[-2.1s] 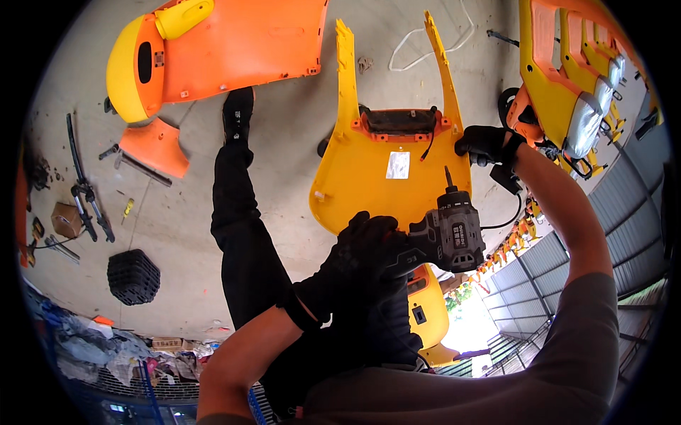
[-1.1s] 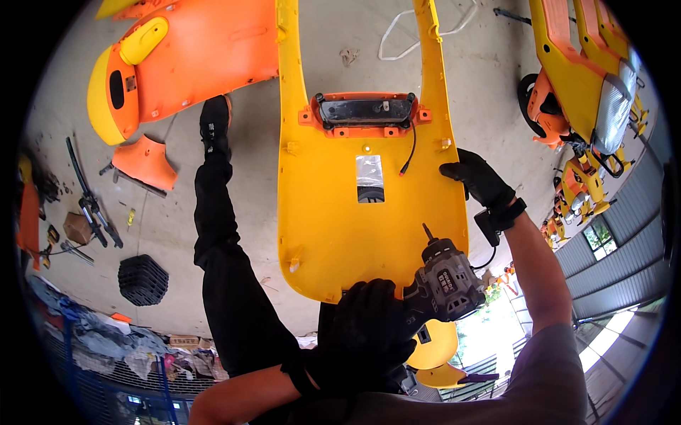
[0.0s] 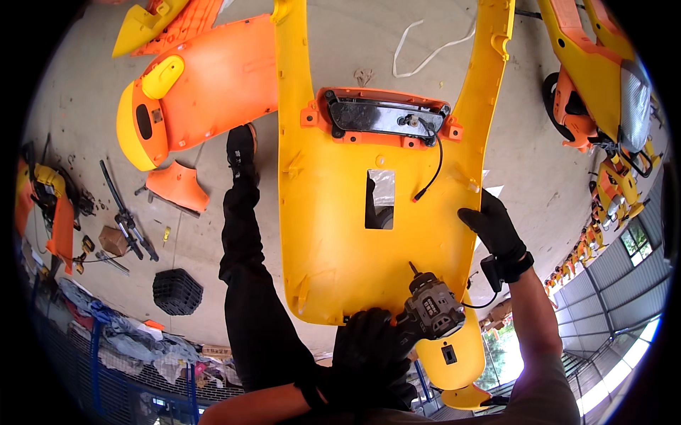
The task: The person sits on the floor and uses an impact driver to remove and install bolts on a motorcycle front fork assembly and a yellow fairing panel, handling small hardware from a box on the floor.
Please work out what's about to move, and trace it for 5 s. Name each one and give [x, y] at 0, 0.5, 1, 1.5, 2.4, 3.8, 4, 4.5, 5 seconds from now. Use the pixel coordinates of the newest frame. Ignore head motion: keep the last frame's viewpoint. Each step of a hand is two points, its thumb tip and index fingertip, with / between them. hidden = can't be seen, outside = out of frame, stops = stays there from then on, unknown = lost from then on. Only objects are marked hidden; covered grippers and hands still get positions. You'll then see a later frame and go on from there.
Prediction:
yellow fairing panel: [378, 202] [394, 216] [424, 212] [324, 115] [274, 101] [192, 76] stops
grey cordless impact driver: [426, 313] [431, 308] [360, 195] [168, 126] [152, 140] [183, 276] [177, 267] [162, 243] [219, 255]
left hand: [405, 359]/[403, 324] [414, 357]/[411, 320] [368, 258]/[370, 226] [180, 165]/[163, 131] [152, 139]/[156, 136] [186, 283]/[194, 283] [181, 278]/[190, 276] [170, 259]/[177, 259] [237, 291]/[223, 273]
right hand: [462, 212]/[456, 196] [467, 201]/[464, 189] [489, 148]/[478, 151] [448, 106]/[438, 101] [362, 87]/[363, 86] [233, 53]/[253, 44] [239, 41]/[263, 23] [252, 198]/[251, 198] [219, 264]/[210, 260]

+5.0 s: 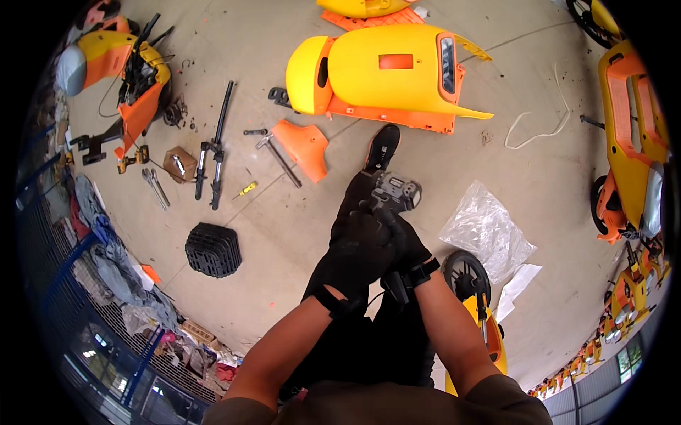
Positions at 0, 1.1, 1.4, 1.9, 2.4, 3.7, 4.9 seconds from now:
grey cordless impact driver: [389, 202] [219, 252] [194, 244] [182, 225] [189, 187] [195, 210] [178, 239]
left hand: [390, 240]/[385, 219] [226, 281]/[229, 267] [202, 270]/[203, 259] [178, 265]/[176, 250] [173, 229]/[175, 224] [221, 186]/[219, 182] [239, 191]/[238, 179]
right hand: [382, 210]/[365, 206] [214, 265]/[217, 263] [192, 251]/[194, 244] [184, 227]/[184, 222] [180, 191]/[181, 185] [188, 216]/[200, 207] [170, 241]/[175, 232]

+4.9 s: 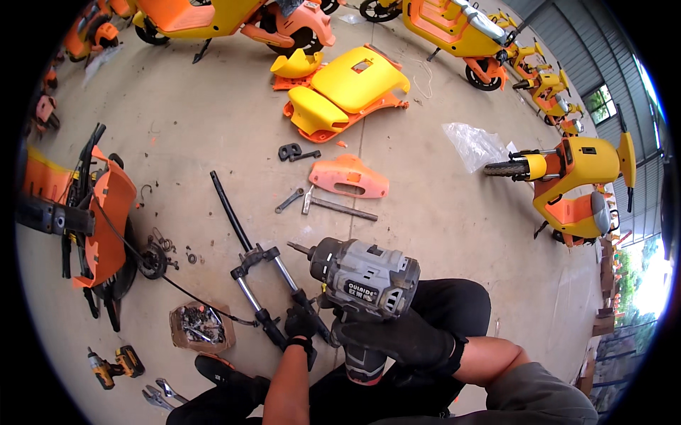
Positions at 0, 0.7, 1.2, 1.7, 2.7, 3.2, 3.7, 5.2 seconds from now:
grey cordless impact driver: [362, 297] [379, 299] [349, 276] [349, 259] [326, 274] [317, 289] [321, 304] [311, 306]
black front fork assembly: [256, 259] [254, 254] [259, 254] [261, 252] [273, 277] [279, 282] stops
left hand: [312, 307]/[299, 294] [286, 315]/[274, 316] [291, 319]/[279, 316] [304, 304]/[298, 318] [305, 308]/[297, 309] [239, 336]/[224, 320] [342, 400]/[338, 387] [304, 405]/[295, 393]
right hand: [345, 328]/[334, 305] [362, 323]/[347, 288] [334, 294]/[326, 278] [337, 284]/[327, 270] [318, 292]/[315, 292] [313, 304]/[310, 303] [319, 316]/[322, 319] [309, 317]/[314, 312]

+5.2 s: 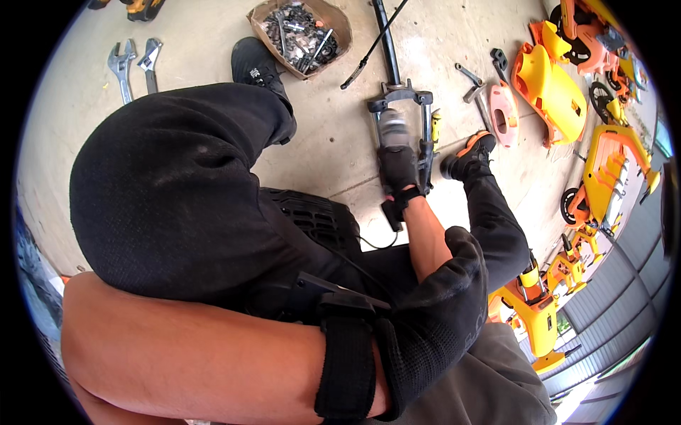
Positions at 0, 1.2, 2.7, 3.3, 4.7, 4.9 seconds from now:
grey cordless impact driver: [395, 141] [479, 176] [437, 151] [428, 144] [438, 129] [444, 135]
left hand: [401, 241]/[404, 218] [424, 223]/[421, 203] [415, 242]/[426, 221] [438, 249]/[445, 219] [413, 242]/[408, 227] [408, 188]/[401, 178]
right hand: [382, 146]/[387, 148] [457, 201]/[443, 166] [423, 148]/[418, 146] [412, 141]/[408, 141] [419, 131]/[418, 137] [416, 136]/[415, 140]

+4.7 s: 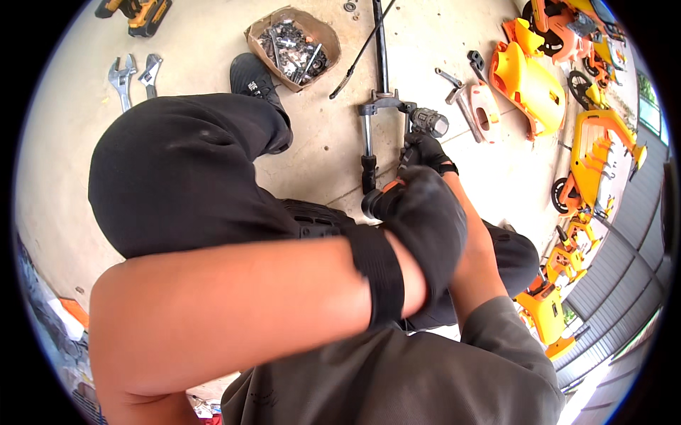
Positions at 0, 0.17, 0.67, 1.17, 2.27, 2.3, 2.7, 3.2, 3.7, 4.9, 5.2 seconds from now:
grey cordless impact driver: [424, 132] [429, 136] [418, 138] [420, 140] [418, 139] [423, 141] [420, 139] [421, 140] [421, 138] [458, 137] [461, 133]
left hand: [411, 225]/[405, 213] [401, 184]/[394, 177] [412, 178]/[403, 164] [416, 183]/[403, 169] [417, 178]/[413, 174] [418, 178]/[415, 175] [414, 177]/[413, 173] [417, 176]/[414, 173] [415, 173]/[412, 169] [448, 176]/[435, 157] [451, 174]/[433, 151]
right hand: [405, 135]/[406, 141] [403, 140]/[403, 144] [397, 153]/[397, 152] [402, 149]/[400, 151] [404, 153]/[402, 152] [405, 153]/[402, 152] [403, 152]/[401, 154] [401, 154]/[402, 154] [399, 152]/[399, 153] [434, 144]/[436, 132] [435, 139]/[436, 126]

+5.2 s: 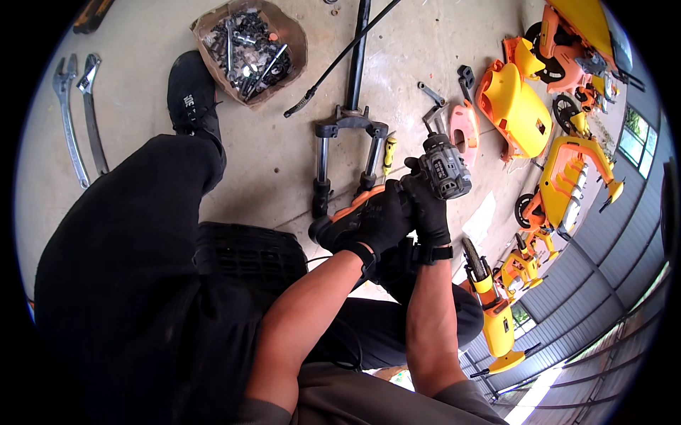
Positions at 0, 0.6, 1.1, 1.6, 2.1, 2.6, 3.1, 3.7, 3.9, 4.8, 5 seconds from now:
grey cordless impact driver: [438, 175] [435, 165] [436, 171] [430, 171] [414, 168] [395, 174] [394, 173] [390, 169] stops
left hand: [417, 219]/[400, 188] [419, 205]/[403, 180] [419, 217]/[401, 180] [411, 218]/[392, 181] [403, 215]/[384, 182] [384, 218]/[364, 193] [381, 216]/[367, 192] [376, 210]/[366, 189] [375, 210]/[371, 195] stops
right hand: [407, 181]/[410, 163] [418, 168]/[416, 160] [411, 178]/[405, 166] [399, 179]/[400, 164] [387, 177]/[387, 165] [369, 184]/[368, 176] [368, 184]/[366, 177] [361, 182]/[361, 176] [362, 185]/[359, 181] [363, 179]/[360, 174] [359, 180]/[357, 176]

